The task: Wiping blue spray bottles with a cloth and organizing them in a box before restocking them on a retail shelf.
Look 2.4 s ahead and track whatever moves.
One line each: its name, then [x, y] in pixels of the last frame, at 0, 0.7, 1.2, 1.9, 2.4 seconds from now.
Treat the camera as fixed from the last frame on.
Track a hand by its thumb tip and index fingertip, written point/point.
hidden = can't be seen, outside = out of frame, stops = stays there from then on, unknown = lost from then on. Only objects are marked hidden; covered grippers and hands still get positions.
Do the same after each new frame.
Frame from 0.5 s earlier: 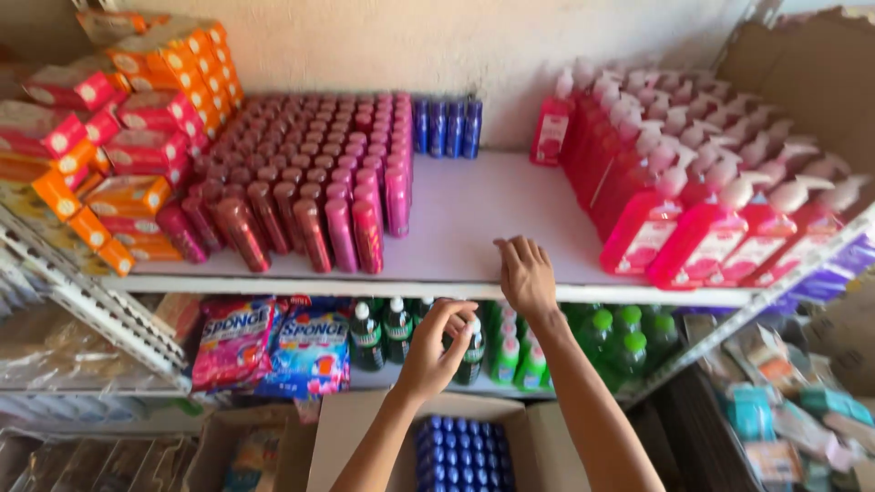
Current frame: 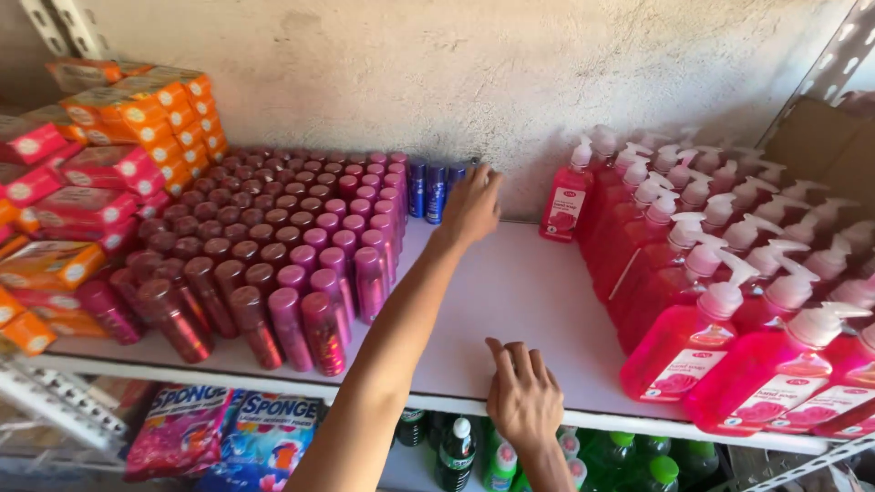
blue spray bottle: [474, 186] [500, 256] outside outside outside
left hand: [491, 201]/[498, 181] [501, 248]/[492, 217] outside/[354, 490] outside outside
right hand: [507, 370]/[492, 339] [513, 373]/[498, 355] outside outside outside

